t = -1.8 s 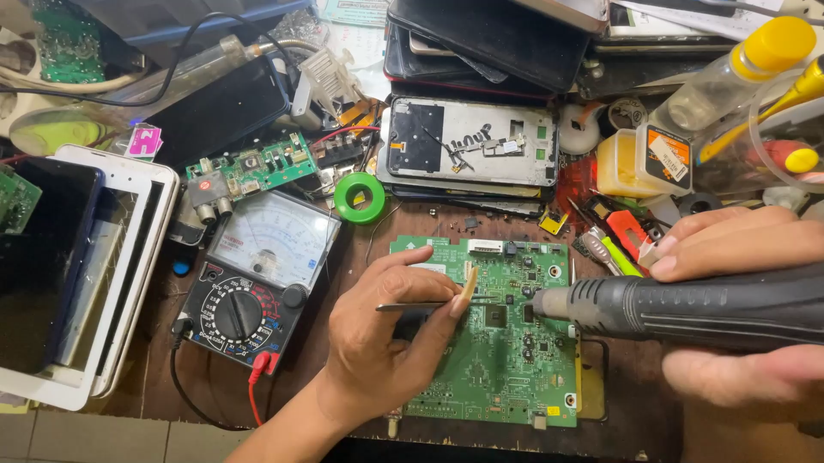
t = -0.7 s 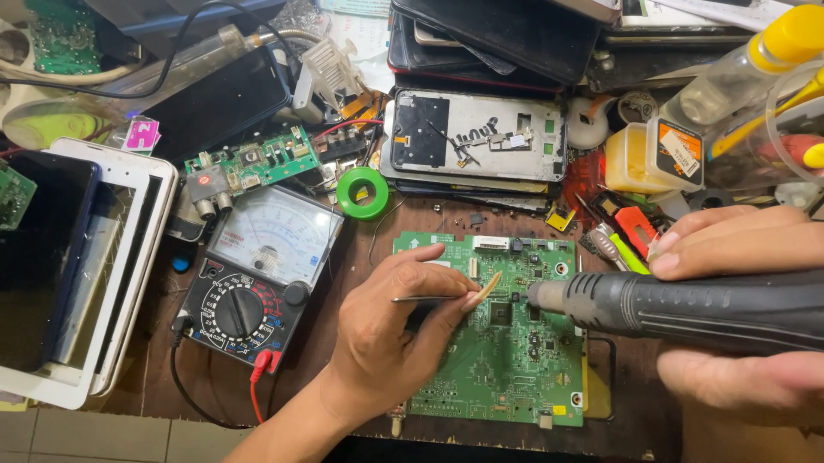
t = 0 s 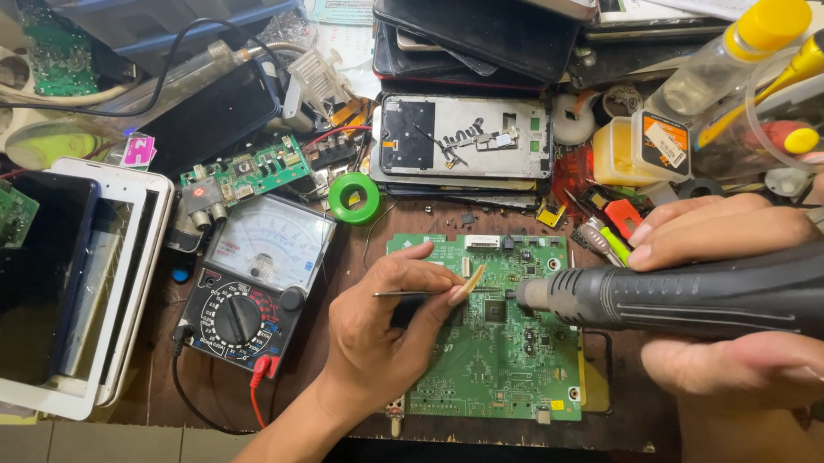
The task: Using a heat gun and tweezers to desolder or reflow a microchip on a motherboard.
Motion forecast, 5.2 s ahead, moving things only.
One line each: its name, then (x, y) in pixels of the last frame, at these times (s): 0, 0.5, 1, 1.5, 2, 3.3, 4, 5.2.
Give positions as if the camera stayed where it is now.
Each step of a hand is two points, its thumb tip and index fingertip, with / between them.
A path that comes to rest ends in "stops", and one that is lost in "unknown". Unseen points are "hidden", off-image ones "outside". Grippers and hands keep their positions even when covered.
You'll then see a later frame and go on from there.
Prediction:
black hot air gun: (672, 298) (685, 296) (687, 290) (681, 292) (680, 293) (672, 296) (668, 297) (663, 295)
right hand: (810, 382)/(669, 266) (805, 384)/(662, 260) (812, 387)/(662, 262) (807, 387)/(664, 258) (805, 382)/(662, 261) (786, 391)/(669, 276) (798, 388)/(674, 267) (789, 382)/(666, 268)

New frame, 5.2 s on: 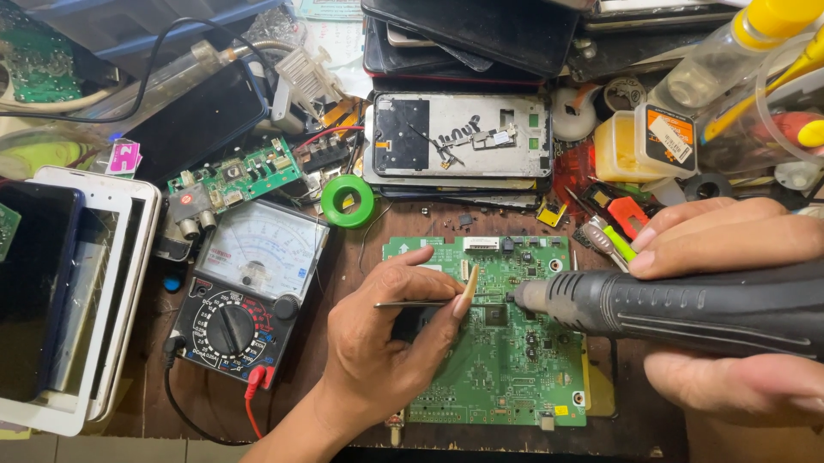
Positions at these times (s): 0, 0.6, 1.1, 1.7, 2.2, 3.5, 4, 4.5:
right hand: (816, 406)/(676, 274) (810, 401)/(688, 279) (819, 400)/(673, 275) outside/(677, 266) (788, 394)/(668, 285) (810, 378)/(674, 274) (822, 389)/(680, 274) (809, 388)/(679, 277)

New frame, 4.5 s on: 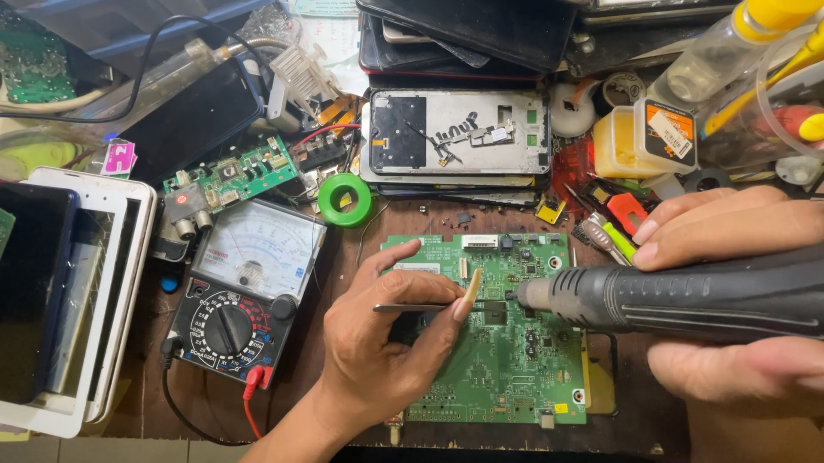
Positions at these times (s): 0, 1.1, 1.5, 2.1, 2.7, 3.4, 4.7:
black hot air gun: (675, 301) (670, 301) (671, 301) (669, 300) (670, 298) (668, 296) (702, 302)
metal tweezers: (430, 306) (430, 307) (430, 307) (430, 307) (424, 306) (403, 292) (420, 306)
left hand: (462, 301)/(450, 300) (462, 303)/(453, 301) (462, 302)/(453, 301) (462, 303)/(453, 302) (456, 297)/(447, 299) (423, 286)/(411, 282) (447, 294)/(438, 297)
right hand: (809, 388)/(678, 275) (822, 397)/(675, 268) (822, 394)/(674, 273) (820, 389)/(673, 269) (813, 383)/(671, 268) (818, 384)/(676, 262) outside/(677, 261)

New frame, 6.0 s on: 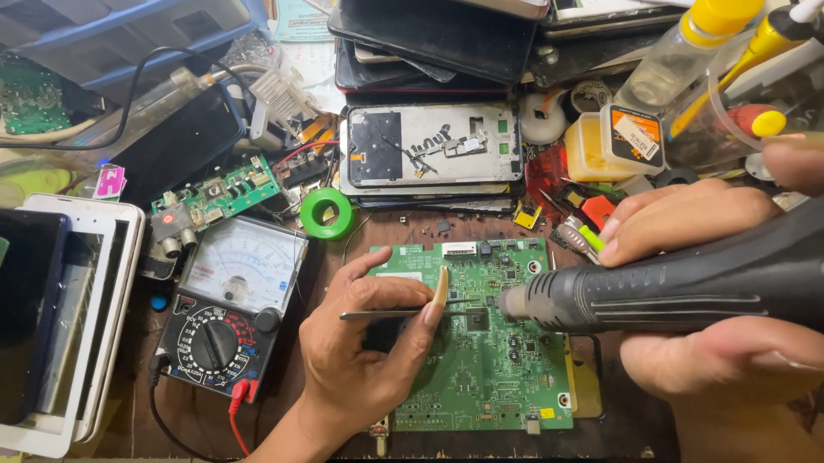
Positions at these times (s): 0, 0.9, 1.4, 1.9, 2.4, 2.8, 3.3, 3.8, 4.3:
black hot air gun: (664, 295) (635, 295) (638, 295) (632, 300) (631, 293) (633, 298) (633, 296) (631, 299) (623, 290)
right hand: (778, 369)/(645, 249) (634, 334)/(639, 245) (656, 356)/(648, 240) (641, 363)/(632, 249) (624, 323)/(638, 253) (639, 361)/(632, 244) (634, 344)/(623, 252) (639, 333)/(618, 259) (680, 321)/(629, 249)

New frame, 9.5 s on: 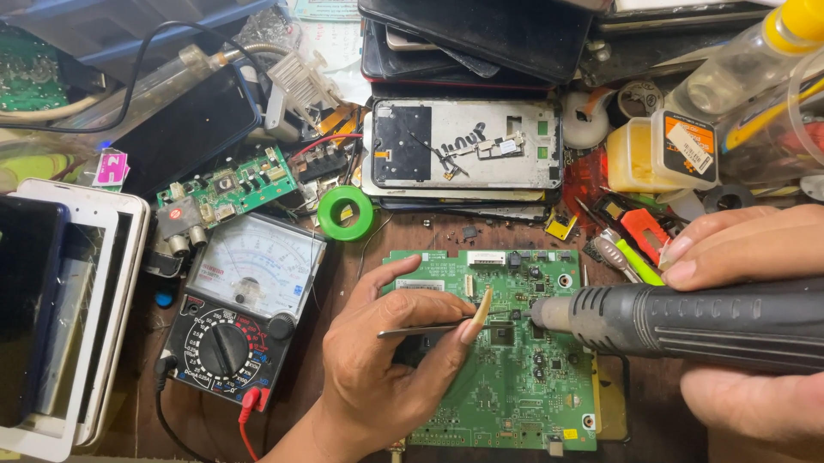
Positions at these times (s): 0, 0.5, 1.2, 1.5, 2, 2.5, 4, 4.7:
right hand: (683, 357)/(688, 271) (686, 336)/(688, 275) (740, 321)/(697, 272) (713, 322)/(695, 273) (720, 330)/(693, 281) (757, 326)/(698, 272) (687, 340)/(686, 274) (698, 328)/(692, 284)

